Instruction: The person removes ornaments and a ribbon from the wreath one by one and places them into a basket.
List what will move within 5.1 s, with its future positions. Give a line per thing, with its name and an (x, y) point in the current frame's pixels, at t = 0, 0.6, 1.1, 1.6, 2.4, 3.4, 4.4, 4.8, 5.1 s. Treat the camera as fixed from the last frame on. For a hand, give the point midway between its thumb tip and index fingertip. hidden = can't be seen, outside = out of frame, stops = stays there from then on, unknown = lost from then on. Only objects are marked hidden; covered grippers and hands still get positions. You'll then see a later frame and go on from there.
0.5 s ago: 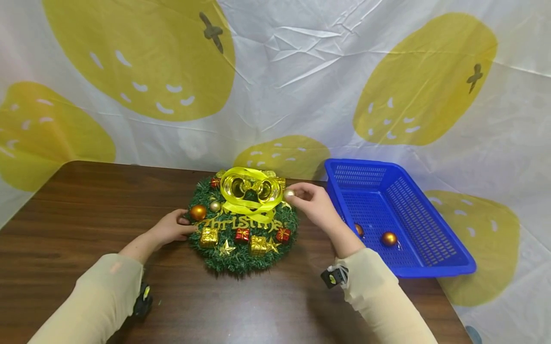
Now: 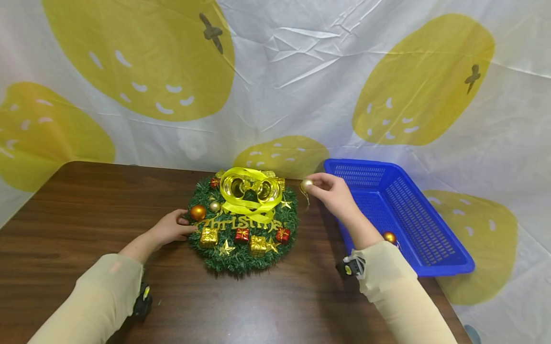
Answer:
small pale gold ball ornament: (307, 184) (338, 179) (360, 187) (366, 198) (350, 200) hidden hidden hidden hidden
right hand: (306, 183) (335, 178) (356, 184) (362, 196) (349, 182) (291, 167) (251, 178) (239, 184) (229, 190)

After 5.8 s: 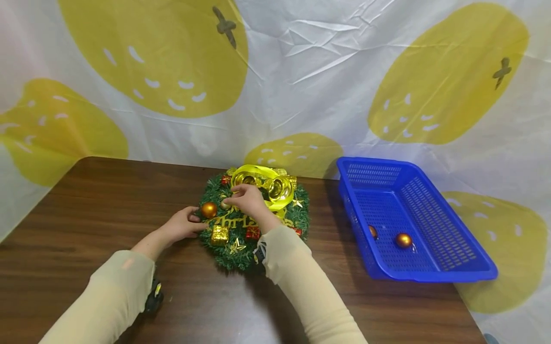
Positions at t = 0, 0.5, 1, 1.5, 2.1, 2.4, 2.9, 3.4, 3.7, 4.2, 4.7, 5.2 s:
small pale gold ball ornament: (226, 204) (225, 204) (225, 204) (226, 202) (227, 197) (229, 194) (234, 188) (238, 183) (244, 181) (261, 175) (281, 172) (306, 168)
right hand: (233, 194) (228, 199) (230, 202) (231, 200) (231, 197) (233, 194) (236, 188) (241, 183) (247, 180) (263, 175) (283, 172) (308, 168)

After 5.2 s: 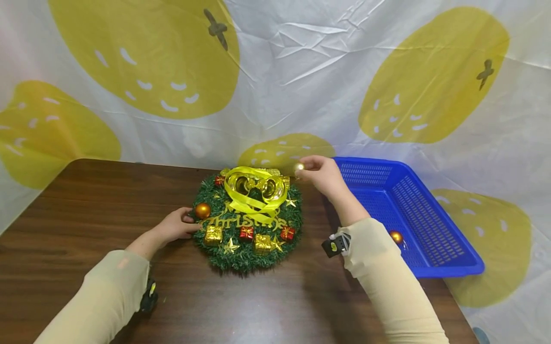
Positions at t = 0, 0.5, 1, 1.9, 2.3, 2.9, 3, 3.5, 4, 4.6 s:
small pale gold ball ornament: (299, 168) (329, 169) (350, 173) hidden hidden hidden hidden hidden hidden hidden
right hand: (300, 168) (327, 169) (348, 174) (361, 186) (347, 172) (315, 162) (309, 161) (280, 166) (255, 174) (231, 185)

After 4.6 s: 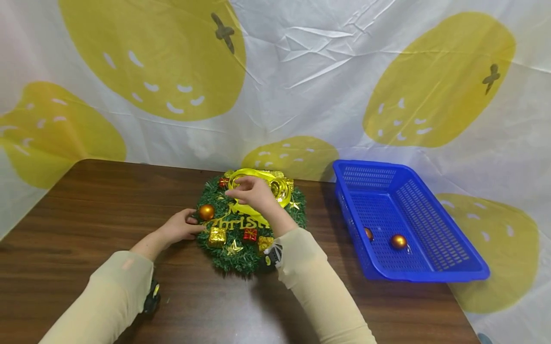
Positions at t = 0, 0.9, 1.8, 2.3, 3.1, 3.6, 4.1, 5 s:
orange ball ornament: (207, 212) (207, 212) (206, 211) (208, 209) (216, 202) (222, 195) (234, 190) (273, 180)
right hand: (236, 186) (219, 198) (212, 207) (214, 206) (221, 198) (225, 190) (237, 184) (276, 175)

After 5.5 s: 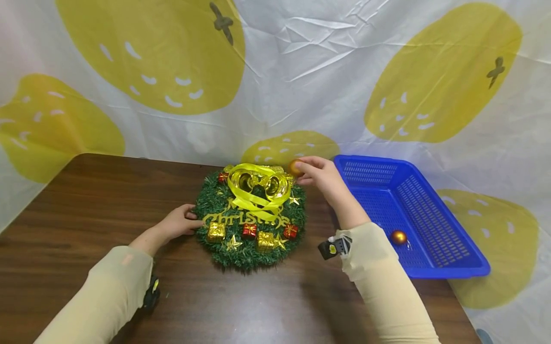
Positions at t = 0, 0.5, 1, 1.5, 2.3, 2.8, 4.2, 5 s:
orange ball ornament: (296, 168) (322, 163) (348, 167) (368, 171) (381, 189) (378, 197) (371, 217) (371, 217)
right hand: (298, 163) (323, 159) (347, 162) (366, 167) (376, 184) (373, 194) (345, 167) (313, 168)

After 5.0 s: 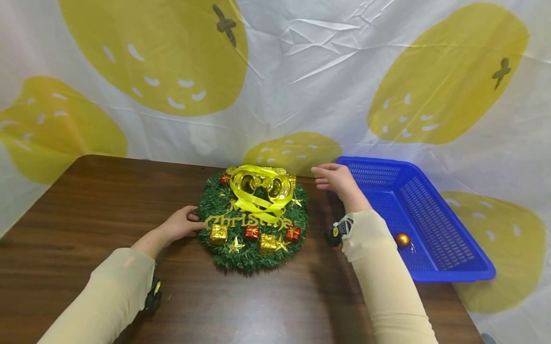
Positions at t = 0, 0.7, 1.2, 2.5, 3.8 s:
right hand: (316, 169) (299, 181) (295, 187) (298, 187) (301, 159)

